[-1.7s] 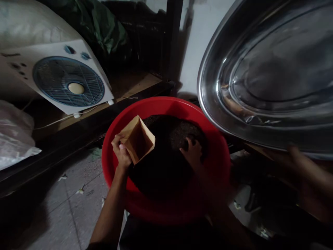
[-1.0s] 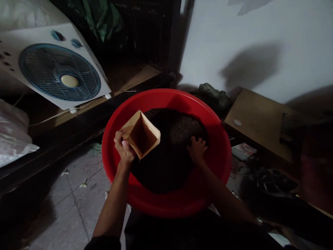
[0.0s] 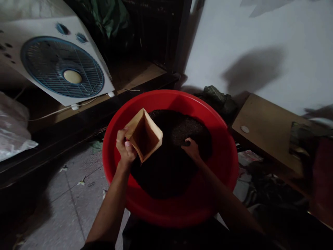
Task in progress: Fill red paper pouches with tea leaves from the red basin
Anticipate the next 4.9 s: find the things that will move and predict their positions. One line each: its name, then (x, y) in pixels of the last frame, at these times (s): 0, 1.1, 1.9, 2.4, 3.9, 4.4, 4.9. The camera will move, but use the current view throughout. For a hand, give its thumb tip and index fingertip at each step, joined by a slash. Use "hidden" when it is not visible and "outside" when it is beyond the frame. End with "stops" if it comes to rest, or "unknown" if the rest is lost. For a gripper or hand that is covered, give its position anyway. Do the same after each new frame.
red and brown paper pouch: (144, 135) (145, 132) (152, 134) (150, 133) (153, 134) (149, 132) (145, 131)
left hand: (128, 143)/(127, 130) (131, 137)/(133, 124) (140, 140)/(141, 127) (136, 138)/(137, 125) (138, 139)/(140, 128) (132, 138)/(134, 126) (128, 135)/(131, 125)
right hand: (183, 145)/(185, 142) (183, 136)/(188, 126) (176, 98)/(173, 100) (162, 102)/(157, 101) (158, 117)/(153, 120) (175, 157)/(171, 143) (177, 153)/(172, 145)

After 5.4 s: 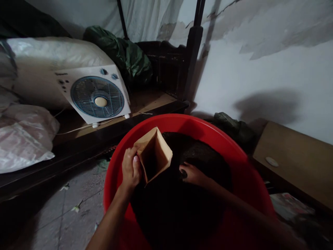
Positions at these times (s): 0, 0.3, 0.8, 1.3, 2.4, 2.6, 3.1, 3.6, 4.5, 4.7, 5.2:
red and brown paper pouch: (153, 155) (156, 155) (154, 153) (151, 152) (153, 153) (163, 160) (160, 163) (158, 154) (157, 154) (161, 156) (163, 157)
left hand: (136, 157)/(140, 147) (138, 155)/(142, 145) (136, 153)/(137, 143) (134, 152)/(137, 141) (135, 152)/(138, 142) (147, 160)/(151, 149) (148, 157)/(150, 146) (139, 154)/(141, 144) (139, 153)/(141, 142) (144, 156)/(146, 145) (146, 156)/(148, 144)
right hand: (183, 177)/(181, 174) (182, 136)/(185, 134) (169, 130)/(165, 129) (188, 165)/(190, 154) (181, 155)/(179, 149) (176, 134)/(179, 129) (158, 138)/(159, 135) (195, 155)/(198, 146) (186, 170)/(183, 167) (187, 145)/(188, 141) (169, 125)/(165, 125)

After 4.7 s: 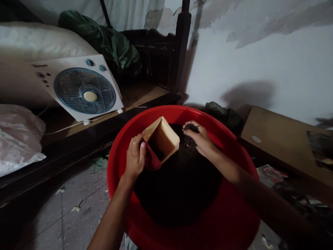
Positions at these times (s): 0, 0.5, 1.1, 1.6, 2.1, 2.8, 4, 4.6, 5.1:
red and brown paper pouch: (160, 142) (162, 144) (154, 141) (157, 142) (162, 148) (153, 141) (167, 146) (161, 147) (158, 147)
left hand: (143, 143)/(144, 134) (145, 144)/(146, 133) (135, 141)/(135, 130) (139, 143)/(141, 132) (145, 147)/(148, 139) (132, 141)/(136, 132) (148, 147)/(152, 138) (144, 145)/(147, 136) (143, 144)/(145, 135)
right hand: (183, 131)/(184, 127) (167, 110)/(163, 111) (182, 183)/(178, 162) (180, 179)/(178, 176) (183, 107)/(179, 104) (196, 172)/(194, 155) (180, 113)/(186, 111) (161, 115)/(161, 120) (156, 120)/(162, 133)

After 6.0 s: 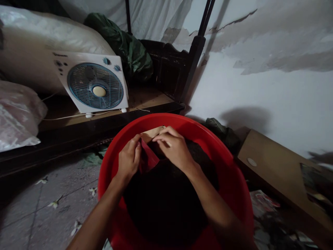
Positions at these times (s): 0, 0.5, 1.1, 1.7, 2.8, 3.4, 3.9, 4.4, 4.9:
red and brown paper pouch: (151, 149) (149, 144) (151, 146) (150, 146) (155, 147) (152, 145) (151, 145) (161, 150) (155, 147)
left hand: (139, 143)/(141, 135) (127, 142)/(130, 132) (128, 143)/(131, 133) (128, 143)/(131, 133) (134, 144)/(138, 135) (131, 142)/(134, 133) (130, 141)/(134, 132) (143, 148)/(144, 138) (134, 142)/(137, 134)
right hand: (161, 140)/(154, 141) (179, 159)/(183, 151) (164, 171)/(169, 165) (160, 188)/(161, 168) (172, 114)/(178, 114) (177, 159)/(183, 150) (176, 184)/(176, 176) (198, 125)/(194, 124) (181, 129)/(179, 128)

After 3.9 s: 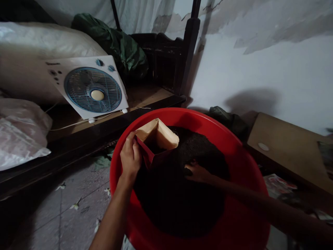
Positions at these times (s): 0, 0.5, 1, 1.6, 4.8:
red and brown paper pouch: (156, 142) (166, 146) (160, 143) (153, 143) (167, 146)
left hand: (134, 140)/(137, 131) (147, 146)/(148, 136) (138, 141)/(140, 132) (134, 147)/(134, 138) unknown
right hand: (185, 177)/(184, 169) (201, 114)/(197, 115) (184, 122)/(181, 121) (187, 203)/(181, 184) (184, 156)/(181, 156)

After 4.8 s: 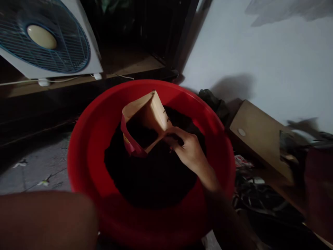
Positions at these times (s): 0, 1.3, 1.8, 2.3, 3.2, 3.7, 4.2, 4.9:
red and brown paper pouch: (146, 125) (147, 124) (149, 121) (127, 115) (150, 125) (131, 115) (124, 112) (144, 127)
right hand: (165, 137)/(162, 137) (165, 138)/(161, 136) (175, 126)/(177, 114) (155, 164)/(163, 149) (186, 87)/(190, 88) unknown

